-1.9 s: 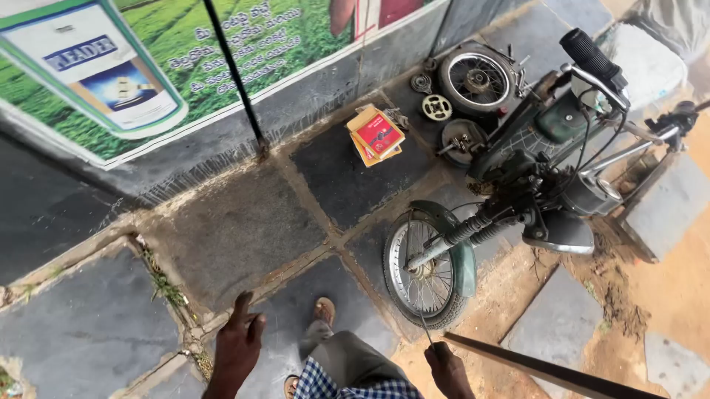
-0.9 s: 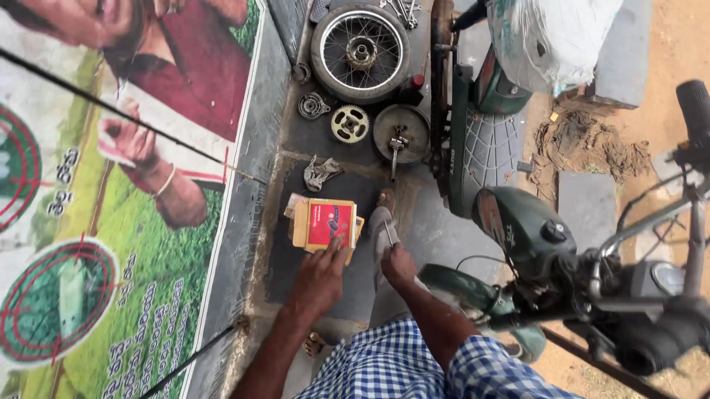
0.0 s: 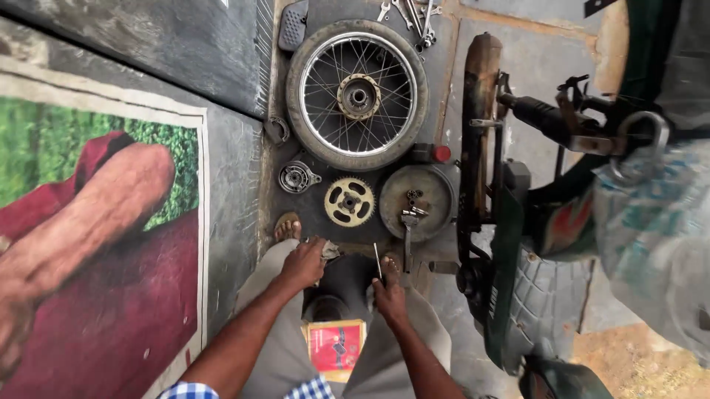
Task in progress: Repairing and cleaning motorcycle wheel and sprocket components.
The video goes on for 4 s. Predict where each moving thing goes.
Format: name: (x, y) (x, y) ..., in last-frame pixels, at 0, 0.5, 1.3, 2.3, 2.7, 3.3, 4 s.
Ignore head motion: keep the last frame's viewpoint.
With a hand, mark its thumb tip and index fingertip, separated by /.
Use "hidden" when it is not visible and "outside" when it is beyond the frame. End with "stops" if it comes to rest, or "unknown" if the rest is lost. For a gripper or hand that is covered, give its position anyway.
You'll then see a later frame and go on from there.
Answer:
green-handled screwdriver: (379, 269) (338, 211) (331, 205) (329, 206) (332, 195) (334, 222) (337, 253)
gold sprocket: (349, 202) (349, 202) (349, 202) (349, 202) (349, 202) (327, 197) (326, 202)
left hand: (316, 257)/(319, 239) (309, 191)/(318, 171) (312, 187)/(323, 167) (324, 200)/(318, 166) (322, 196)/(316, 161) (337, 194)/(337, 181) (306, 195)/(304, 182)
right hand: (375, 273)/(383, 261) (335, 222)/(340, 223) (332, 210)/(344, 213) (330, 209)/(340, 200) (332, 205)/(342, 198) (346, 212)/(352, 212) (351, 206)/(358, 206)

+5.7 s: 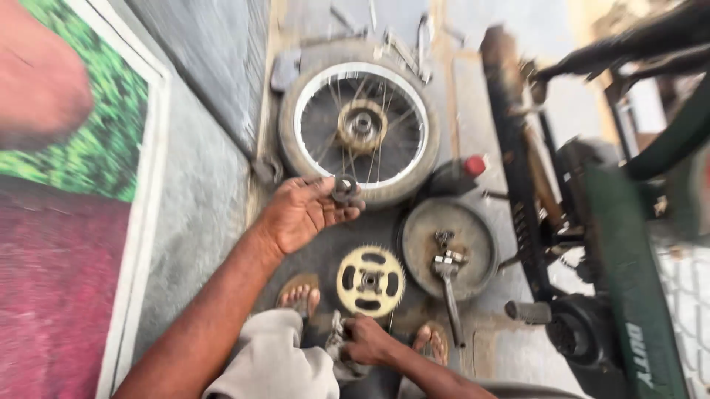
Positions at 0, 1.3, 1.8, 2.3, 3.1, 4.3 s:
black ring seal: (345, 187) hidden hidden hidden hidden (376, 251)
crumpled pale rag: (342, 344) hidden hidden hidden (361, 345) (361, 345)
small greasy brown cloth: hidden hidden hidden outside (492, 315) (381, 242)

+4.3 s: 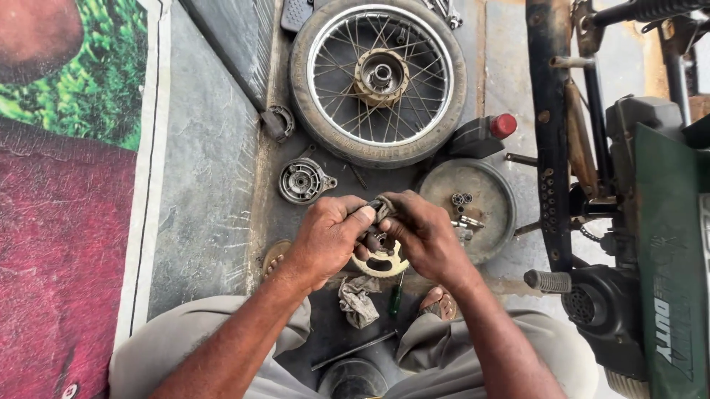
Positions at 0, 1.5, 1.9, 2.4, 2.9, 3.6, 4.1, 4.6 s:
black ring seal: (375, 219) (380, 218) (381, 204) (371, 199) (379, 210) (377, 199) (387, 193) (378, 208)
small greasy brown cloth: (382, 211) (394, 223) (394, 207) (413, 201) (397, 219) (397, 207) (399, 212) (398, 214)
left hand: (370, 209)/(381, 222) (385, 231)/(389, 238) (384, 211)/(389, 198) (364, 197)/(371, 178) (380, 227)/(382, 215) (374, 204)/(380, 192) (385, 202)/(391, 186) (371, 209)/(372, 215)
right hand: (381, 222)/(381, 194) (392, 222)/(390, 207) (393, 208)/(385, 195) (417, 200)/(411, 185) (394, 220)/(395, 203) (391, 204)/(387, 205) (387, 208)/(384, 210) (393, 216)/(400, 219)

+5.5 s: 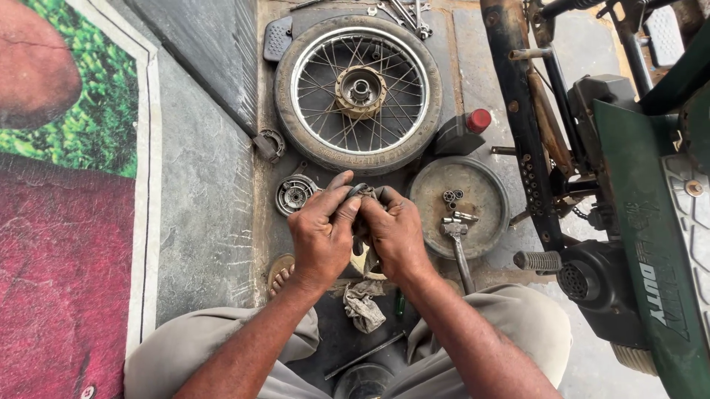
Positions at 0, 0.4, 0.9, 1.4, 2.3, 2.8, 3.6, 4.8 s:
black ring seal: (357, 192) (346, 202) (357, 194) (351, 203) (357, 199) (361, 193) (350, 191) (359, 208)
small greasy brown cloth: (369, 199) (355, 198) (371, 198) (357, 197) (362, 196) (373, 205) (375, 227) (366, 189)
left hand: (354, 197)/(354, 187) (348, 213)/(344, 208) (353, 202)/(348, 193) (351, 213)/(346, 206) (357, 212)/(351, 203) (357, 198)/(354, 187) (343, 191)/(345, 178) (347, 191)/(365, 203)
right hand: (360, 197)/(361, 205) (355, 207)/(359, 192) (364, 197)/(365, 207) (359, 209)/(361, 192) (361, 207)/(371, 202) (370, 196)/(363, 206) (372, 208)/(367, 214) (366, 209)/(365, 194)

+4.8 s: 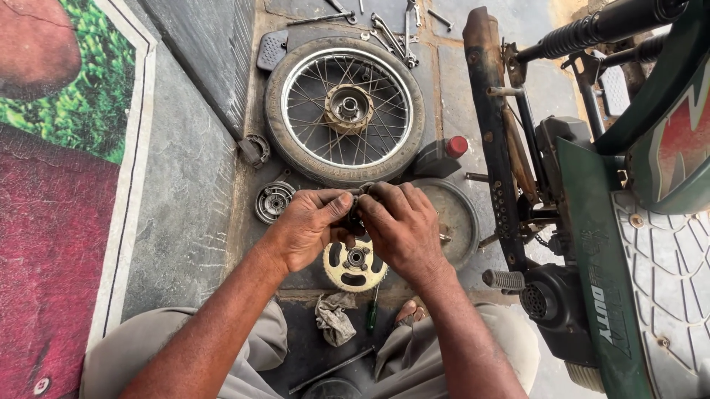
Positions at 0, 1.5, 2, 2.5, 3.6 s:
small greasy brown cloth: (364, 193) (364, 192) (366, 223) (375, 208) (369, 221)
left hand: (346, 193)/(361, 206) (350, 208)/(353, 209) (359, 213)/(362, 197) stops
right hand: (361, 212)/(363, 197) (365, 209)/(364, 196) (369, 200)/(365, 203) (367, 196)/(374, 200) (372, 202)/(370, 209)

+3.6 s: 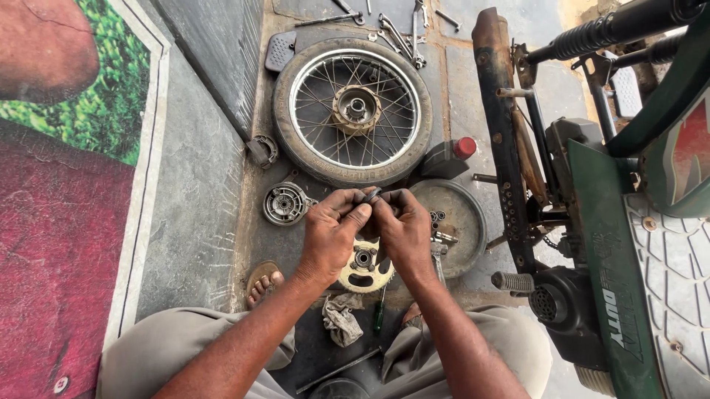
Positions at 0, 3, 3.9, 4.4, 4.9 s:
black ring seal: (369, 198) (459, 243) (446, 254) (443, 260) (480, 247)
small greasy brown cloth: (374, 216) hidden hidden (520, 252) (536, 248)
left hand: (366, 208)/(369, 196) (447, 244)/(443, 252) (443, 246)/(438, 254) (439, 241)/(455, 248) (465, 232)/(481, 234)

